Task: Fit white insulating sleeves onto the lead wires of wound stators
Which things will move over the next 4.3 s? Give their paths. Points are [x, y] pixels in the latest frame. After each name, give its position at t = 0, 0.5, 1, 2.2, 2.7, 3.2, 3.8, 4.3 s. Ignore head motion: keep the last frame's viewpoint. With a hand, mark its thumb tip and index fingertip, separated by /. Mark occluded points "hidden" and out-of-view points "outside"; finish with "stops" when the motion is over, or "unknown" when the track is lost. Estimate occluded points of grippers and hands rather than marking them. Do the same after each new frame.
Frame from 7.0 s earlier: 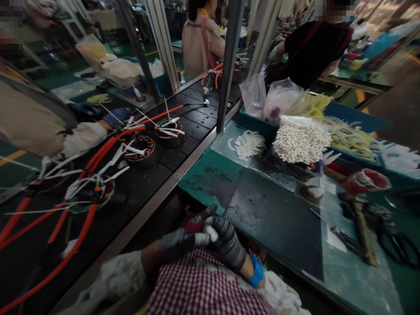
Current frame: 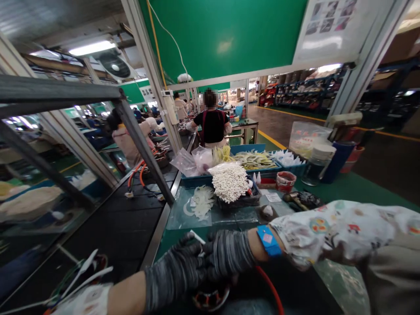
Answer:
wound stator with orange cable and white sleeves: [213, 275] [211, 275] [209, 279] [210, 273] [207, 274] [207, 270] [209, 270] [206, 273]
curved green circuit board: hidden hidden [220, 225] [239, 230] [227, 255] [232, 254] [241, 253] [200, 284]

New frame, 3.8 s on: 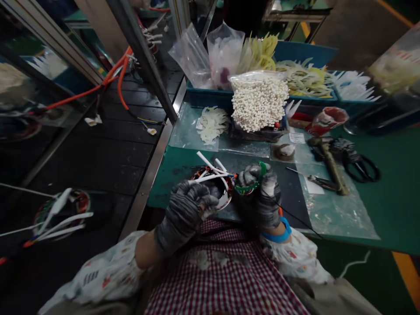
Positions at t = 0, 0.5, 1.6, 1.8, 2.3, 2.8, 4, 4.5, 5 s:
wound stator with orange cable and white sleeves: [211, 188] [207, 188] [218, 205] [226, 207] [230, 205] [230, 205] [241, 201] [212, 179] [212, 178]
curved green circuit board: [250, 184] [201, 194] hidden hidden hidden hidden hidden [212, 192] [214, 190]
left hand: [213, 203]/[212, 203] [197, 225]/[201, 216] [214, 228]/[212, 190] [230, 238]/[233, 196] [230, 231]/[245, 193] [229, 240]/[245, 197] [239, 218]/[245, 191] [212, 189]/[210, 156] unknown
right hand: [269, 166]/[251, 177] [205, 198]/[197, 190] [226, 229]/[217, 228] [236, 212]/[236, 187] [230, 223]/[235, 188] [231, 216]/[241, 185] [244, 215]/[245, 188] [216, 180]/[213, 171] [266, 134]/[269, 129]

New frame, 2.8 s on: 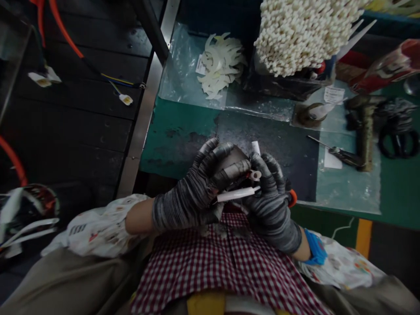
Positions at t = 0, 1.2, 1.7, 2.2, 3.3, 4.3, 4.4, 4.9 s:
wound stator with orange cable and white sleeves: [235, 177] [246, 171] [214, 145] [214, 143] stops
curved green circuit board: hidden hidden [213, 160] [216, 157] [222, 152] stops
thin white cable tie: hidden hidden hidden hidden [235, 170] [224, 153] [223, 152] hidden
left hand: [231, 217]/[259, 171] [242, 189]/[256, 161] [214, 156]/[214, 111] unknown
right hand: [233, 187]/[251, 154] [247, 186]/[253, 156] [219, 146]/[216, 134] [299, 82]/[305, 74] [277, 176]/[276, 174] [225, 159]/[222, 154] [227, 155]/[225, 153] [220, 175]/[218, 169]

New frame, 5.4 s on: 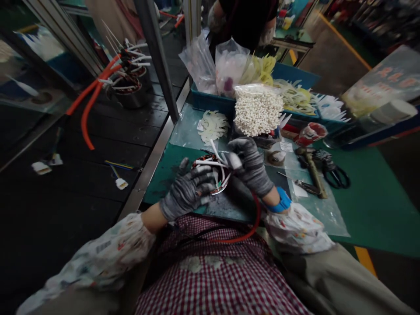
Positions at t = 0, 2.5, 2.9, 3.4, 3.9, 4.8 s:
wound stator with orange cable and white sleeves: [211, 174] [204, 176] [206, 175] [207, 176] [196, 172] hidden
curved green circuit board: [217, 185] hidden hidden [220, 169] hidden hidden
thin white cable tie: hidden [223, 165] [233, 158] [228, 163] hidden hidden
small white glue bottle: [279, 157] [279, 157] [279, 157] [279, 157] [279, 157] [281, 172]
left hand: [210, 195]/[215, 191] [207, 191]/[208, 186] [209, 191]/[207, 187] [209, 191]/[207, 188] [200, 187]/[201, 183] unknown
right hand: [224, 159]/[221, 151] [206, 178]/[208, 179] [212, 180]/[209, 177] [212, 192]/[208, 191] [194, 181]/[195, 177] [272, 171]/[276, 173]

